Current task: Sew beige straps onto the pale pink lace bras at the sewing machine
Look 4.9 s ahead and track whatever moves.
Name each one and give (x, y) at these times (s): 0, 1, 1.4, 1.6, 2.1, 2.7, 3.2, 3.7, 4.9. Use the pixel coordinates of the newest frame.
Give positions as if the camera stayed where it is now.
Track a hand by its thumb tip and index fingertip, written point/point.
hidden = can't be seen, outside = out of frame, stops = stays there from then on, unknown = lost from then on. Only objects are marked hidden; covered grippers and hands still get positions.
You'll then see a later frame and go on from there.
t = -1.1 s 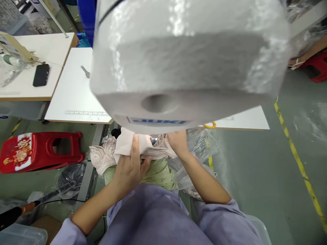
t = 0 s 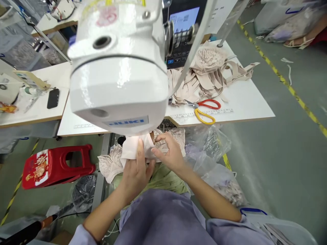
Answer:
pale pink lace bra: (143, 148) (160, 186) (170, 149) (157, 152) (147, 153) (154, 149) stops
pale pink lace bra: (110, 163) (110, 163) (110, 163) (110, 163) (104, 181) (176, 185) (163, 183) stops
right hand: (152, 148)/(157, 143) (199, 197)/(192, 192) unknown

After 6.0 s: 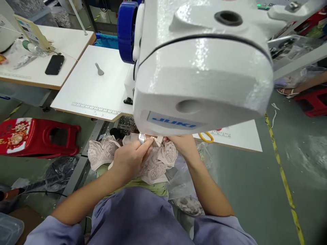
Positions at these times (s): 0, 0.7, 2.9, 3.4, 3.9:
pale pink lace bra: (156, 165) (146, 189) (151, 159) (151, 159) (143, 159)
beige strap: (159, 141) (194, 143) hidden hidden hidden
left hand: (148, 148)/(150, 139) (172, 166)/(184, 157) (148, 143)/(137, 152) (150, 143)/(145, 155) (142, 145)/(148, 142)
right hand: (162, 132)/(164, 132) (195, 138)/(195, 137) unknown

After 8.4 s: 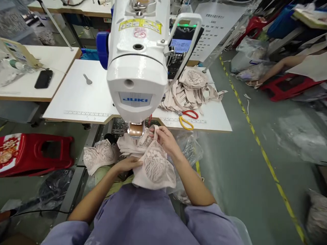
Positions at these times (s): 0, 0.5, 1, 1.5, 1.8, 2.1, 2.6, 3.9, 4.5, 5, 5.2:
pale pink lace bra: (154, 168) (142, 156) (135, 164) (136, 168) (137, 167) (136, 169) (132, 173) (132, 174) (129, 166) (136, 162) (136, 162)
beige strap: (156, 133) (183, 143) (140, 154) (139, 158) (140, 157) (138, 158) hidden hidden (132, 154) (137, 150) (137, 151)
left hand: (144, 163)/(141, 169) (117, 144)/(116, 146) (132, 155)/(136, 152) (136, 157)/(134, 162) (136, 158)/(138, 157) (134, 158)/(135, 162) (131, 166)/(134, 167) (128, 161)/(127, 163) (130, 152)/(131, 153) (133, 154)/(134, 154) (133, 153)/(134, 153)
right hand: (158, 130)/(159, 131) (218, 131)/(217, 137) (141, 158)/(143, 157) (138, 160)/(138, 158) (138, 160)/(138, 162) (138, 159)/(138, 161) (135, 176)/(133, 177) (132, 166)/(128, 168) (132, 158)/(128, 157) (139, 149)/(138, 152) (138, 151)/(138, 157)

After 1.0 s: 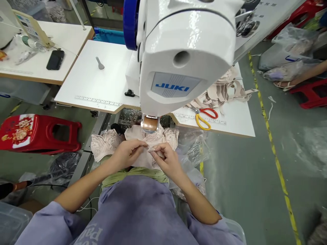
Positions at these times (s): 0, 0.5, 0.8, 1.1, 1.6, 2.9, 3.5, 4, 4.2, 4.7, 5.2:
pale pink lace bra: (146, 158) (147, 163) (148, 162) (146, 164) (142, 167) (142, 168) (140, 161) (148, 157) (148, 157) (149, 158) (152, 147)
beige strap: (151, 148) (150, 153) (151, 152) (149, 152) hidden hidden (144, 148) (150, 145) (150, 145) (150, 147) (148, 127)
left hand: (143, 149)/(147, 146) (147, 151)/(144, 156) (147, 153)/(149, 152) (145, 152)/(145, 156) (142, 160)/(144, 162) (139, 154)/(137, 157) (143, 146)/(143, 147) (145, 149)/(147, 148) (146, 148)/(147, 148) (146, 148)/(150, 147) (143, 132)/(146, 129)
right hand: (152, 153)/(154, 152) (149, 155)/(149, 153) (149, 155)/(149, 157) (150, 154)/(149, 156) (146, 171)/(143, 172) (142, 160)/(139, 162) (144, 153)/(140, 151) (152, 144)/(150, 147) (151, 146)/(151, 152) (150, 150)/(147, 152) (153, 127)/(158, 134)

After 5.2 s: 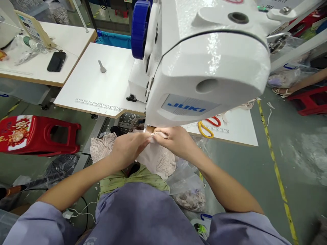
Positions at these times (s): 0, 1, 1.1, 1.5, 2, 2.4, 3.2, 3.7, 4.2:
pale pink lace bra: (156, 158) (154, 151) (152, 151) (161, 148) (163, 146) (165, 145) (159, 146) (160, 156) (145, 178)
beige strap: (152, 137) (157, 134) (158, 135) hidden hidden hidden hidden (168, 133) (143, 165)
left hand: (146, 141)/(149, 138) (137, 137)/(151, 135) (140, 138)/(151, 135) (147, 140)/(153, 135) (144, 140)/(148, 142) (144, 140)/(148, 142) (142, 140)/(148, 134) (147, 145)/(146, 141) (142, 167)/(137, 173)
right hand: (157, 137)/(162, 144) (157, 141)/(160, 129) (158, 143)/(166, 129) (164, 133)/(161, 133) (161, 128)/(162, 130) (162, 126)/(161, 129) (162, 131)/(162, 132) (162, 143)/(163, 143) (144, 171)/(146, 163)

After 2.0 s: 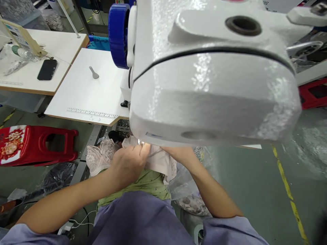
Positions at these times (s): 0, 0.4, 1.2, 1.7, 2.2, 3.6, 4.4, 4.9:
pale pink lace bra: (158, 161) (160, 160) (154, 160) (156, 172) (141, 199) (134, 204) (171, 197) (175, 199)
beige strap: hidden hidden hidden (163, 145) (139, 181) (136, 180) hidden hidden
left hand: (138, 153)/(143, 155) (138, 152)/(143, 155) (137, 152)/(143, 146) (141, 159)/(141, 154) (137, 183)/(132, 189) unknown
right hand: (156, 139)/(157, 140) (156, 138)/(156, 140) (157, 141)/(158, 142) (158, 156)/(160, 154) (139, 188)/(141, 179) (170, 172)/(174, 178) (169, 195)/(166, 191) (177, 200)/(175, 195)

